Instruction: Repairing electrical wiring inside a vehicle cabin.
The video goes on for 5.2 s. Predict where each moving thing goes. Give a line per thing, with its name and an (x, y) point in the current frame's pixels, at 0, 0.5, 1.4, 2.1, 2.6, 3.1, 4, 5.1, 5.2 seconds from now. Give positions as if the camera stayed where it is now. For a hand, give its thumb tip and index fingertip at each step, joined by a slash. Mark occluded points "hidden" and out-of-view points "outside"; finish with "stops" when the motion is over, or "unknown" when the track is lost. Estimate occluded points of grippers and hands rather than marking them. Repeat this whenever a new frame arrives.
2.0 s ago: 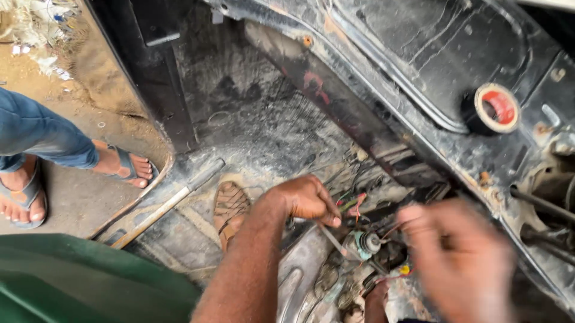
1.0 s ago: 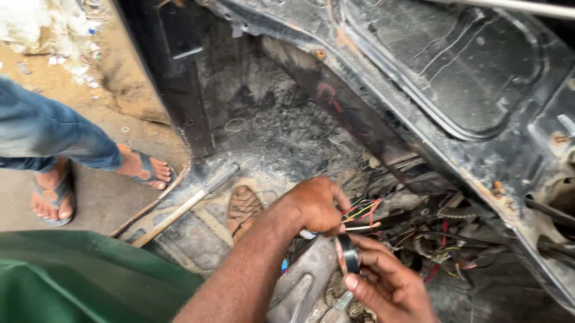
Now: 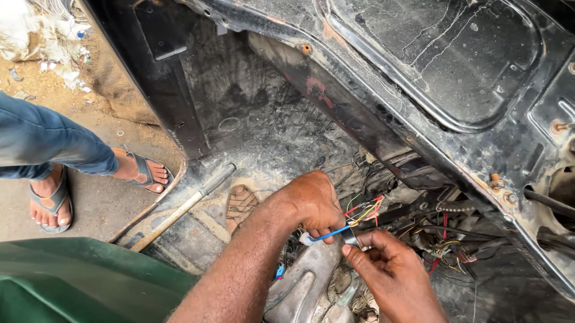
roll of black electrical tape: (351, 241) (352, 240) (339, 232) (353, 245) (348, 201) (350, 200) (355, 198) (342, 182) (341, 181)
bundle of colored wires: (354, 221) (359, 215) (345, 213) (355, 214) (334, 225) (345, 214) (336, 226) (340, 223) (335, 216)
left hand: (336, 225)/(333, 229) (352, 225)/(329, 235) (329, 219)/(330, 220) (343, 218)/(330, 222) (339, 222)/(334, 220) (340, 210)/(331, 217) (333, 210)/(331, 205) (328, 211)/(323, 211) (330, 207)/(329, 200)
right hand: (347, 253)/(349, 253) (349, 254)/(350, 252) (340, 248)/(340, 241) (361, 261)/(354, 249) (355, 196)/(361, 186) (335, 231)/(346, 216) (362, 221)/(355, 204) (345, 188)/(342, 216) (350, 194)/(341, 204)

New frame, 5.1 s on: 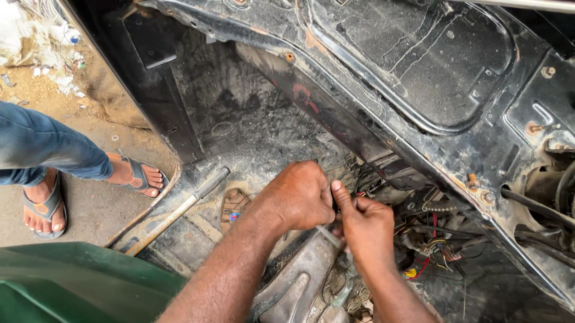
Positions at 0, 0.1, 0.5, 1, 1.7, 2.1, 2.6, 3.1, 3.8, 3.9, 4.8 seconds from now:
roll of black electrical tape: (336, 182) (335, 180) (329, 205) (350, 182) (341, 208) (340, 202) (352, 184) (350, 200) (351, 197) (350, 183) (330, 219)
bundle of colored wires: (334, 223) (329, 216) (340, 197) (333, 208) (326, 207) (330, 210) (333, 205) (332, 204) (335, 208) (342, 209) (336, 196)
left hand: (321, 211)/(317, 211) (323, 207)/(323, 200) (318, 201)/(320, 193) (314, 201)/(317, 195) (323, 195)/(322, 193) (324, 199)/(325, 201) (327, 201)/(327, 198) (325, 201)/(328, 197) (331, 198)/(329, 198) (331, 198)/(327, 201) (330, 201)/(331, 198)
right hand: (339, 188)/(337, 215) (344, 193)/(336, 204) (322, 214)/(318, 200) (355, 198)/(347, 185) (340, 235)/(335, 180) (340, 179)/(339, 175) (344, 211)/(340, 190) (339, 225)/(334, 207) (346, 213)/(341, 200) (344, 197)/(337, 185) (341, 206)/(339, 199)

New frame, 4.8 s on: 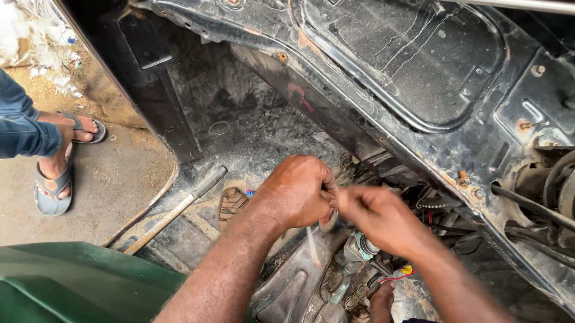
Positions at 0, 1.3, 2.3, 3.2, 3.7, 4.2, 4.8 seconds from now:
roll of black electrical tape: (329, 218) (344, 214) (357, 204) hidden hidden (332, 232) (341, 245)
bundle of colored wires: (334, 196) (340, 193) (337, 205) (337, 211) (347, 194) (349, 209) (349, 205)
left hand: (328, 201)/(329, 198) (323, 196)/(327, 195) (332, 197)/(331, 194) (323, 206)/(337, 204) (342, 187)/(329, 190) (340, 218)/(320, 217) (334, 216)/(322, 208)
right hand: (339, 205)/(338, 198) (351, 203)/(366, 207) (341, 225)/(343, 200) (341, 190)/(342, 215) (342, 213)/(349, 202) (317, 241)/(319, 240) (315, 241)/(320, 232)

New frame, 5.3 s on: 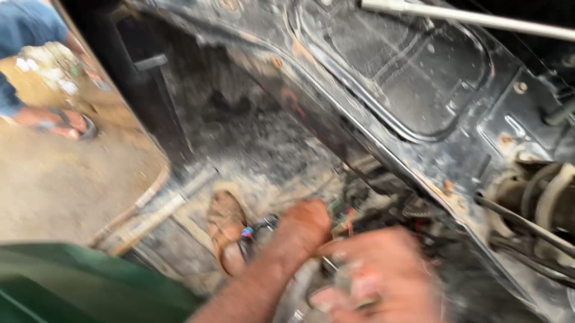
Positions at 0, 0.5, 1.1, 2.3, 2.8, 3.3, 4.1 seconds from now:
roll of black electrical tape: (346, 278) (470, 152) stops
bundle of colored wires: (344, 223) (343, 226) (337, 219) (324, 233) (345, 230) (342, 232) (346, 237)
left hand: (327, 239)/(320, 228) (344, 229)/(319, 238) (326, 212)/(312, 228) (305, 241)/(302, 226) (336, 290)/(344, 263) (313, 272)/(314, 267) (329, 254)/(339, 244)
right hand: (335, 299)/(342, 262) (405, 228)/(417, 224) (325, 263)/(324, 253) (342, 265)/(336, 261) (335, 280)/(331, 283) (368, 246)/(355, 259) (350, 262)/(343, 258)

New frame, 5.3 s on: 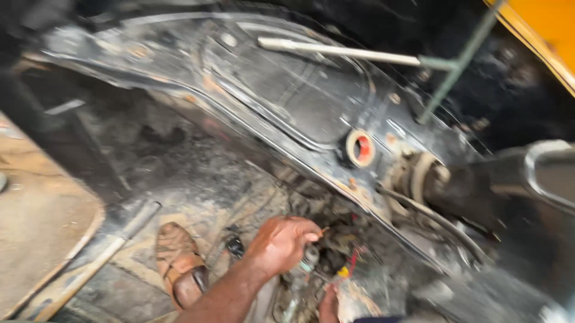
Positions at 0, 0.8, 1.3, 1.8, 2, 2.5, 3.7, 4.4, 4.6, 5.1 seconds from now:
bundle of colored wires: (319, 233) (317, 222) (321, 231) (321, 233) (321, 230) (319, 227) (316, 237) (314, 241) (315, 238) (321, 238)
green-handled long-nose pliers: hidden hidden (344, 252) (345, 252) (342, 258) (345, 260) (328, 255) (328, 259) (326, 259) (333, 256)
left hand: (314, 237)/(317, 234) (312, 222)/(315, 220) (312, 242)/(315, 238) (312, 238)/(318, 240) (317, 234)/(320, 231) (317, 230)/(318, 228) (304, 241)/(310, 239) (309, 242)/(308, 241) (311, 244)/(310, 243) (314, 239)/(315, 239)

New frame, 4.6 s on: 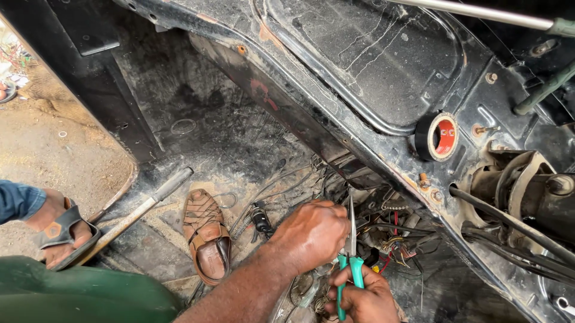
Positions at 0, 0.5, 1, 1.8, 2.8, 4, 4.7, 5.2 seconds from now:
bundle of colored wires: (347, 233) (354, 234) (354, 233) (353, 235) (360, 236) (363, 230) (354, 225) (347, 223)
green-handled long-nose pliers: (352, 256) (359, 253) (358, 253) (354, 256) (370, 256) (372, 250) (370, 185) (367, 95)
left hand: (342, 239)/(340, 237) (345, 234)/(347, 234) (352, 234)/(350, 234) (341, 240)/(340, 233) (364, 263)/(367, 231) (367, 241)/(361, 224) (348, 254)/(357, 221) (332, 229)/(356, 212)
right hand: (344, 298)/(342, 280) (342, 286)/(342, 276) (344, 284)/(342, 268) (344, 299)/(336, 281) (369, 301)/(368, 290) (366, 294)/(354, 263) unknown

